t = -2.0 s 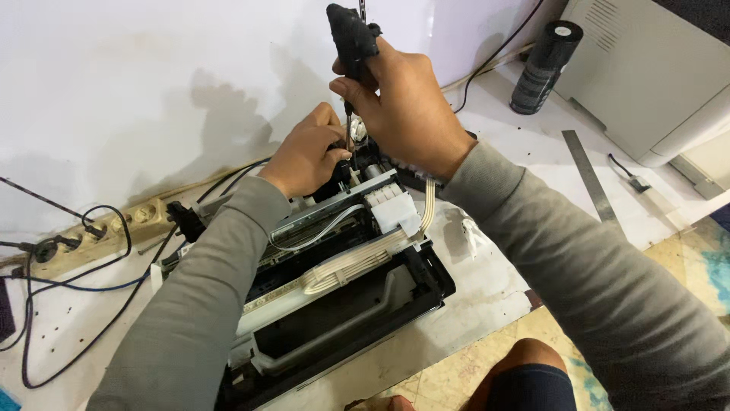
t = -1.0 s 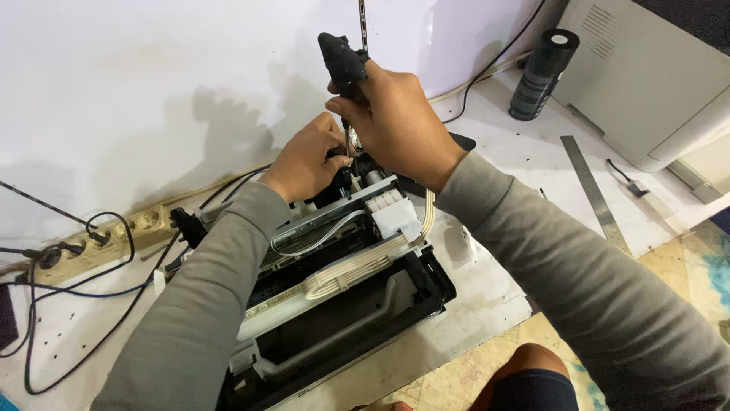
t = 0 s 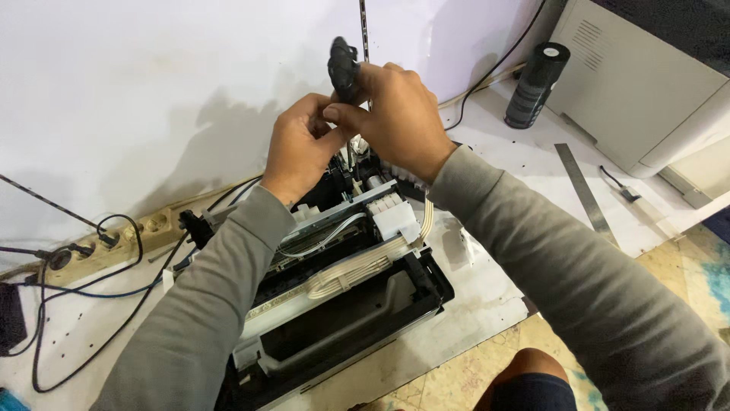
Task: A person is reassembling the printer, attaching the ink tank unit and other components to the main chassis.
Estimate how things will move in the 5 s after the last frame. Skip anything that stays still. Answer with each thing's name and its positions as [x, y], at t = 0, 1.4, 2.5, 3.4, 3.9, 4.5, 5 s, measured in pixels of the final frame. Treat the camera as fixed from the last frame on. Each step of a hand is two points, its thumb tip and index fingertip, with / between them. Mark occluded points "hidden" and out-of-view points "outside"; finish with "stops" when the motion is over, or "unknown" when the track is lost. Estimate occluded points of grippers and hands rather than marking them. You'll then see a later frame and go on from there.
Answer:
black-handled screwdriver: [344, 80] [343, 74] [347, 78] [348, 80] [354, 93] [348, 108] [342, 106]
left hand: [353, 124]/[343, 118] [344, 113]/[323, 130] [358, 126]/[360, 118] [347, 119]/[356, 143] [346, 133]/[354, 137] [344, 162]/[352, 152] [339, 161]/[348, 152]
right hand: [331, 111]/[343, 101] [331, 98]/[354, 97] [323, 100]/[360, 92] [337, 100]/[353, 103] [341, 117]/[364, 111] [331, 135]/[355, 130] [326, 133]/[349, 131]

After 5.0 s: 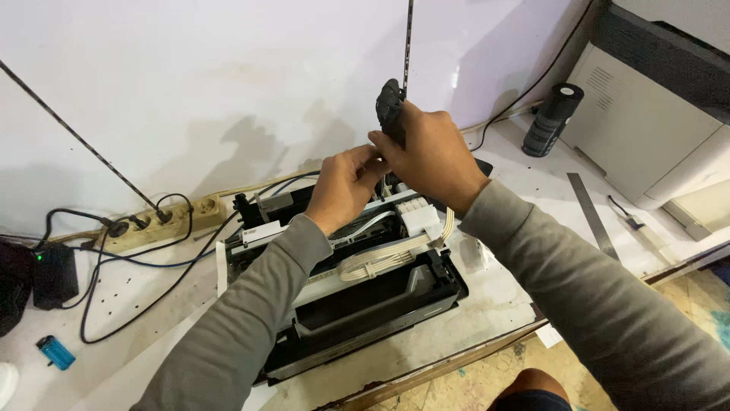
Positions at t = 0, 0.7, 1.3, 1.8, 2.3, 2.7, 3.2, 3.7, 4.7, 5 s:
black-handled screwdriver: [390, 115] [385, 138] [384, 135] [384, 136] [386, 141] [386, 139] [388, 138] [389, 139] [452, 168] [442, 184]
left hand: [380, 161]/[387, 155] [383, 174]/[391, 176] [385, 173]/[388, 173] [385, 170]/[388, 175] [389, 163]/[396, 167] [383, 164]/[389, 180] [384, 168]/[388, 183] [381, 165]/[386, 176] [345, 255]/[345, 222] [378, 339]/[371, 295]
right hand: [377, 134]/[394, 135] [376, 155]/[392, 152] [375, 150]/[392, 147] [374, 154]/[399, 156] [359, 155]/[388, 155] [377, 158]/[392, 155] [378, 153]/[395, 156] [378, 156]/[396, 155] [447, 176]/[452, 180] [436, 196]/[450, 206]

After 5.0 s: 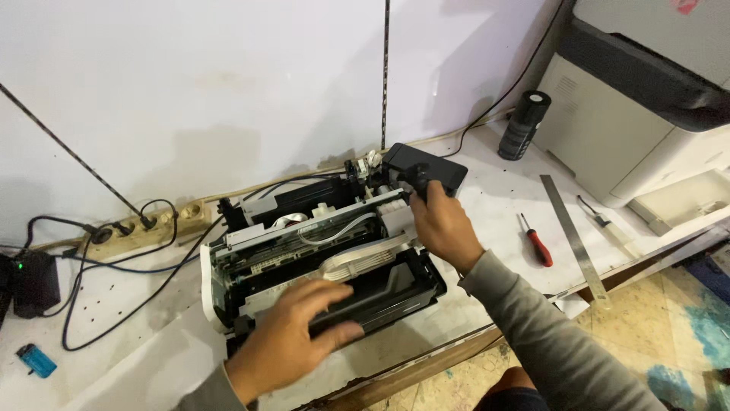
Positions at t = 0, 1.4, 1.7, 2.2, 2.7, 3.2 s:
black-handled screwdriver: [419, 185] [468, 168] [532, 213] [477, 288] [426, 266] [424, 261]
left hand: [356, 331]/[351, 291] [350, 334]/[353, 306] [348, 335]/[352, 305] [353, 321]/[353, 296] [375, 182]/[370, 160] [382, 192]/[386, 201]
right hand: [413, 196]/[426, 206] [453, 171]/[473, 189] [504, 213]/[515, 196] [468, 292]/[482, 251] [439, 281]/[430, 268] [437, 275]/[430, 263]

